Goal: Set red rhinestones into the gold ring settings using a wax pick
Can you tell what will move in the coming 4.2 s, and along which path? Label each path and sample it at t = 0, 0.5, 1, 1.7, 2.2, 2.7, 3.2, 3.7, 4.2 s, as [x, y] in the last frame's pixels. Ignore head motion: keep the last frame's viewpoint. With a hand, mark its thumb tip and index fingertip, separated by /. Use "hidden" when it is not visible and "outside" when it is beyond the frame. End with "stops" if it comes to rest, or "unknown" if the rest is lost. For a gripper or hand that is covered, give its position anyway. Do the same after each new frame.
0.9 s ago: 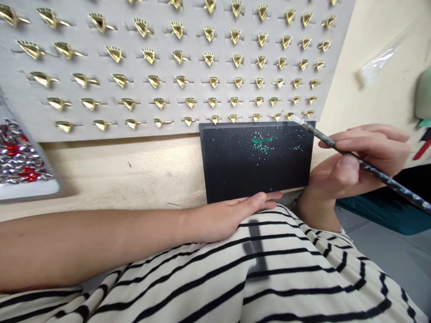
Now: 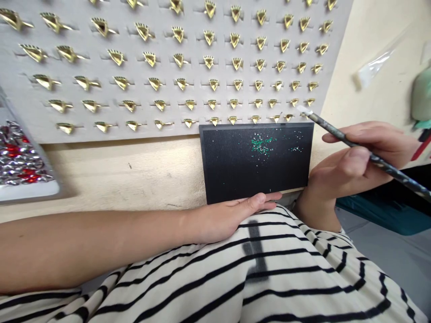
dark patterned wax pick pencil with white tip: [364, 153] [359, 163] [359, 163] [360, 164] [359, 163] [365, 157] [363, 148] [364, 150] [352, 178]
right hand: [362, 148]/[346, 137] [354, 156]/[336, 146] [351, 156]/[336, 146] [354, 157]/[337, 146] [350, 156]/[336, 146] [369, 149]/[346, 141] [355, 139]/[341, 129] [353, 138]/[344, 126] [349, 173]/[326, 161]

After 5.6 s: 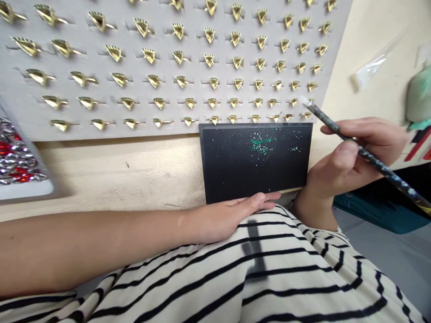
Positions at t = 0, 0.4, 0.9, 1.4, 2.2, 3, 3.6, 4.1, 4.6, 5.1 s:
dark patterned wax pick pencil with white tip: [364, 153] [363, 154] [347, 173] [348, 172] [348, 173] [366, 157] [364, 156] [354, 165] [344, 173] [366, 161]
right hand: [353, 142]/[342, 131] [355, 144]/[343, 134] [344, 171]/[324, 161] [348, 169]/[329, 156] [342, 166]/[326, 158] [360, 145]/[346, 134] [353, 143]/[340, 133] unknown

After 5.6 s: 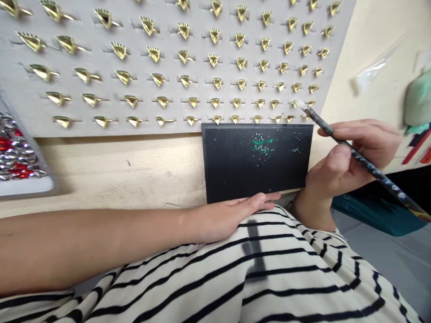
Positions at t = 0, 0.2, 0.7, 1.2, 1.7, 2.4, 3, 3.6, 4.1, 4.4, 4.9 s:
dark patterned wax pick pencil with white tip: [358, 157] [362, 160] [345, 174] [359, 170] [365, 154] [365, 155] [363, 160] [369, 155] [369, 156] [370, 123] [340, 111]
right hand: [348, 146]/[336, 134] [352, 147]/[340, 137] [340, 170]/[321, 161] [361, 164]/[342, 153] [356, 144]/[345, 133] [353, 144]/[344, 135] [354, 146]/[342, 136] [354, 144]/[343, 135] [359, 145]/[349, 134] [354, 128]/[342, 107] [323, 118]/[311, 105]

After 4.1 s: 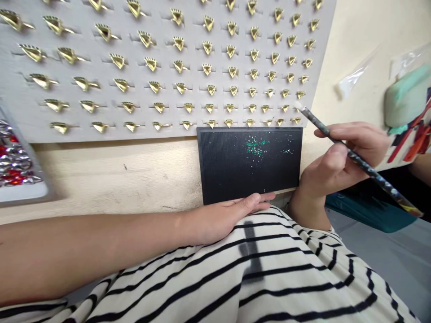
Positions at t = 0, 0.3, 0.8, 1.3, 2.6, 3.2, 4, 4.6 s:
dark patterned wax pick pencil with white tip: [352, 155] [350, 125] [324, 115] [328, 105] hidden [370, 134] [393, 168] [355, 168]
right hand: [342, 145]/[334, 135] [338, 130]/[325, 111] [310, 121]/[298, 109] [313, 110]/[301, 102] unknown

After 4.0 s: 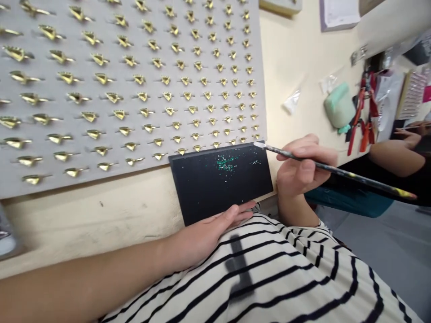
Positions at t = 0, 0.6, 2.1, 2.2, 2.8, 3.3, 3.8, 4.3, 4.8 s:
dark patterned wax pick pencil with white tip: [323, 166] [303, 169] hidden hidden [309, 166] [309, 166] [311, 158] [311, 158] [313, 165]
right hand: [307, 159]/[294, 152] [290, 165]/[281, 159] unknown

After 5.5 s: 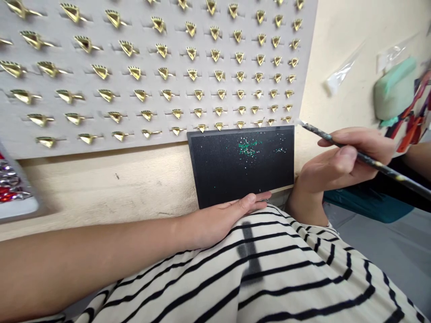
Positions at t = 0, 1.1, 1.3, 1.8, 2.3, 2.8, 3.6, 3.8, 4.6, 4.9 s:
dark patterned wax pick pencil with white tip: [362, 156] [355, 154] [354, 155] [359, 148] [356, 159] [352, 158] [359, 153] [359, 152] [355, 156] [361, 157]
right hand: [344, 147]/[335, 143] [335, 143]/[324, 138] [334, 146]/[325, 139] [347, 137]/[330, 131] [337, 151]/[329, 149] [334, 150]/[324, 148] [343, 143]/[330, 138] [341, 142]/[328, 136] [337, 149]/[326, 146] [344, 146]/[332, 141]

